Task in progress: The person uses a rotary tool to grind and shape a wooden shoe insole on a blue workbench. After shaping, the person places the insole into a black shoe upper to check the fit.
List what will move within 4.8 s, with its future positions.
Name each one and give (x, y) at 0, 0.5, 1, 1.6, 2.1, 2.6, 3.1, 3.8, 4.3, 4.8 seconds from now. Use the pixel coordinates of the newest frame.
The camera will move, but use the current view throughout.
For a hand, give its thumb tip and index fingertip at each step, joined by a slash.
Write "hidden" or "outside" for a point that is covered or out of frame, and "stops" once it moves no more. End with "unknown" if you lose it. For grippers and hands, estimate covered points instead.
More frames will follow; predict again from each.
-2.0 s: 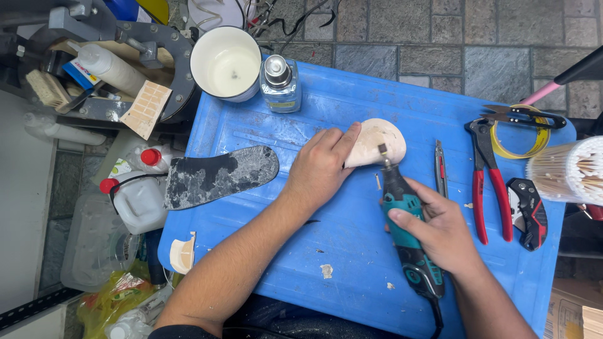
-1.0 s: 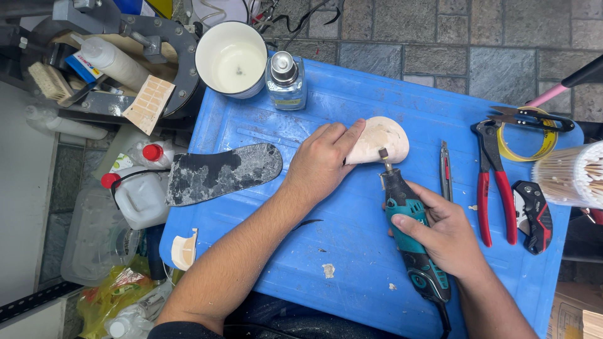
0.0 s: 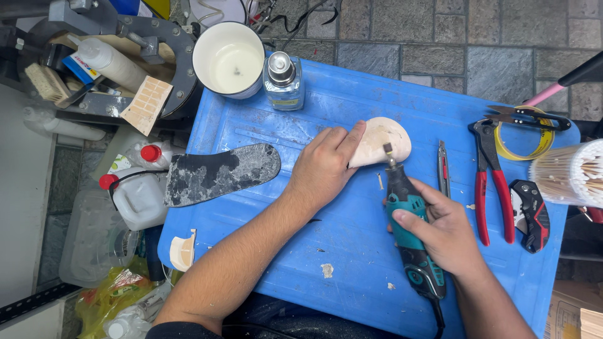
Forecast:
teal and black rotary tool: (413, 232) (414, 230) (403, 234) (414, 227) (406, 232) (410, 230) (424, 226) (435, 219) (428, 220) (420, 224)
pale rounded wooden insole piece: (380, 143) (379, 141) (379, 142) (379, 140) (383, 141) (382, 141) (382, 140) (383, 160) (379, 161) (378, 146)
left hand: (356, 165)/(361, 121) (354, 164)/(360, 120) (353, 158)/(364, 118) (351, 152)/(364, 116) (354, 153)/(369, 116) (353, 154)/(369, 115) (364, 164)/(373, 111) (347, 167)/(368, 129) (365, 151)/(365, 121) (373, 193)/(379, 116)
right hand: (396, 215)/(397, 181) (397, 214)/(397, 183) (386, 218)/(387, 184) (400, 207)/(399, 177) (391, 212)/(390, 179) (395, 210)/(396, 177) (417, 207)/(413, 174) (439, 203)/(423, 166) (425, 207)/(417, 166) (417, 213)/(410, 170)

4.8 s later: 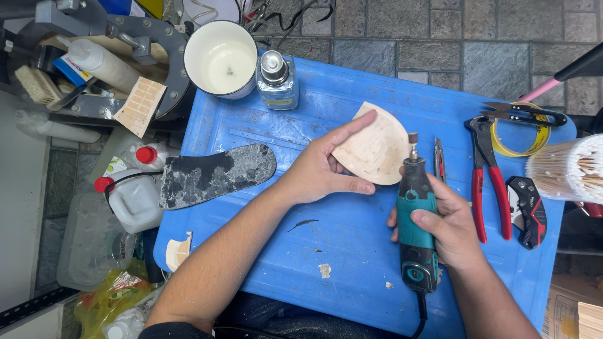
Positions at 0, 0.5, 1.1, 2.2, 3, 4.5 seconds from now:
teal and black rotary tool: (416, 224) (405, 234) (408, 235) (405, 248) (418, 230) (403, 237)
pale rounded wooden insole piece: (372, 146) (359, 159) (352, 169) (349, 162) (362, 138) (362, 133)
left hand: (368, 193)/(374, 116) (351, 200)/(368, 127) (343, 188)/(356, 151) (337, 183)/(351, 142) (361, 150)/(365, 124) (360, 152)/(357, 120)
right hand: (413, 213)/(405, 169) (396, 225)/(389, 180) (398, 225)/(388, 184) (383, 235)/(373, 201) (406, 213)/(404, 173) (389, 220)/(387, 182)

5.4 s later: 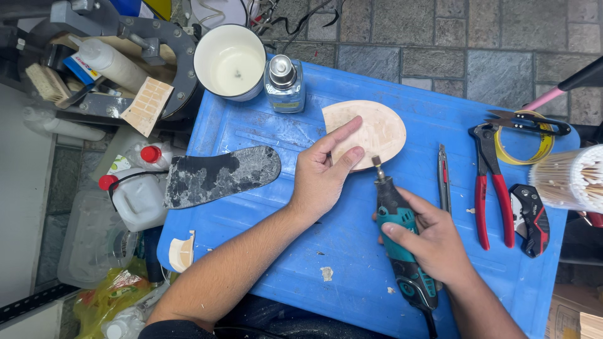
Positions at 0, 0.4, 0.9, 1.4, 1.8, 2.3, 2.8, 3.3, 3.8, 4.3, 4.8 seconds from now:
teal and black rotary tool: (401, 243) (405, 239) (411, 237) (409, 237) (422, 232) (408, 240) (405, 244) (403, 242) (399, 245) stops
pale rounded wooden insole piece: (364, 134) (361, 133) (368, 139) (364, 138) (357, 144) (363, 147) (361, 149) (359, 147) (359, 148) (360, 148) (361, 143)
left hand: (361, 151)/(359, 120) (359, 150)/(357, 119) (361, 153)/(364, 133) (358, 151)/(361, 131) (351, 150)/(331, 104) (352, 136)/(360, 123) (352, 133)/(357, 119) (351, 133)/(354, 118) (351, 133)/(356, 119) (353, 134)/(358, 120) (342, 126)/(335, 101)
right hand: (387, 226)/(387, 188) (389, 223)/(389, 185) (397, 218)/(397, 182) (396, 221)/(396, 184) (414, 218)/(408, 176) (393, 227)/(389, 187) (388, 229)/(387, 191) (386, 228)/(384, 190) (379, 231)/(377, 192) (379, 232)/(378, 194) (384, 234)/(382, 195)

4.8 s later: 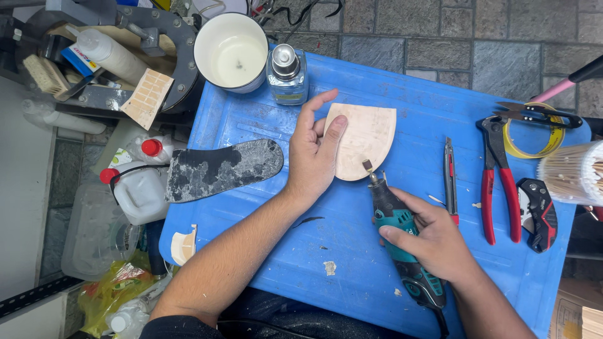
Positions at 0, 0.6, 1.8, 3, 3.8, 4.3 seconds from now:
teal and black rotary tool: (402, 245) (416, 237) (408, 237) (437, 223) (417, 245) (410, 248)
pale rounded wooden insole piece: (362, 139) (359, 156) (359, 149) (351, 163) (343, 166) (347, 165)
left hand: (343, 122)/(336, 96) (359, 135)/(360, 113) (346, 122)/(353, 112) (349, 155)/(351, 138) (350, 144)/(359, 127) (355, 143)/(357, 136)
right hand: (385, 232)/(383, 192) (400, 225)/(399, 185) (389, 223)/(389, 187) (429, 208)/(423, 169) (398, 234)/(390, 196) (392, 238)/(382, 202)

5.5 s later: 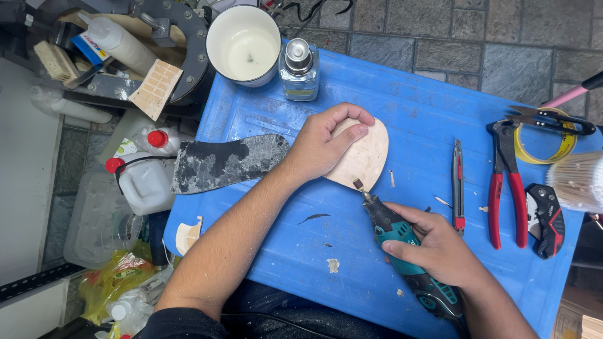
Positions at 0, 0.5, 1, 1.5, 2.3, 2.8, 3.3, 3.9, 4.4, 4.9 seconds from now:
teal and black rotary tool: (408, 256) (455, 221) (448, 204) (435, 199) (310, 138) (306, 138) (331, 112) (307, 126) stops
pale rounded wooden insole piece: (358, 154) (363, 138) (355, 136) (355, 136) (355, 136) (355, 136) (355, 136) (355, 136) (359, 126) (332, 166)
black shoe with tan sole: hidden hidden hidden hidden hidden outside outside outside outside (449, 137)
left hand: (365, 130)/(369, 124) (377, 150)/(368, 143) (420, 279)/(427, 191) (420, 259)/(425, 179) (299, 177)/(304, 112) (291, 175)/(293, 119) (324, 148)/(331, 97) (316, 138)/(329, 109) (366, 151)/(368, 99) (342, 160)/(340, 149)
right hand: (386, 247)/(378, 209) (468, 196)/(450, 165) (482, 189)/(467, 164) (475, 196)/(457, 160) (424, 246)/(401, 253) (428, 235)/(413, 235) (550, 277)/(532, 267) (579, 183)/outside outside (528, 217)/(464, 200)

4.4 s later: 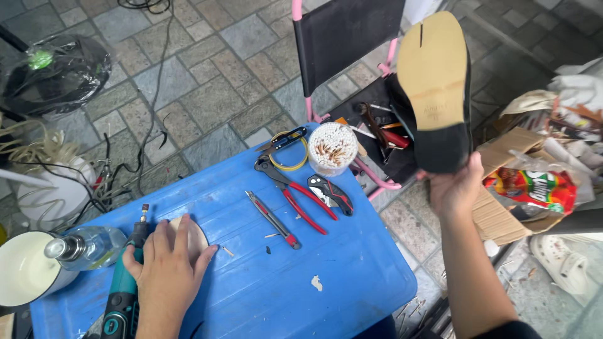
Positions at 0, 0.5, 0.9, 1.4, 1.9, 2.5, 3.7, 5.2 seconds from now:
pale rounded wooden insole piece: (186, 241) (168, 297) (220, 323) (230, 323) (242, 323) (253, 257) (265, 238) (269, 243)
black shoe with tan sole: (435, 94) (258, 199) (252, 203) (242, 212) (257, 227) (261, 240) (261, 238) (251, 238)
left hand: (214, 248)/(184, 215) (182, 280)/(176, 273) outside/(221, 323) outside/(245, 291) outside/(251, 278) (295, 280)/(259, 218) (305, 271)/(285, 235) (220, 250)/(202, 218)
right hand: (478, 157)/(446, 144) (336, 214)/(297, 233) (309, 191)/(283, 219) (293, 230)/(285, 213) (320, 217)/(300, 210) (322, 212)/(303, 208) (303, 239)/(298, 194) (303, 236)/(300, 199)

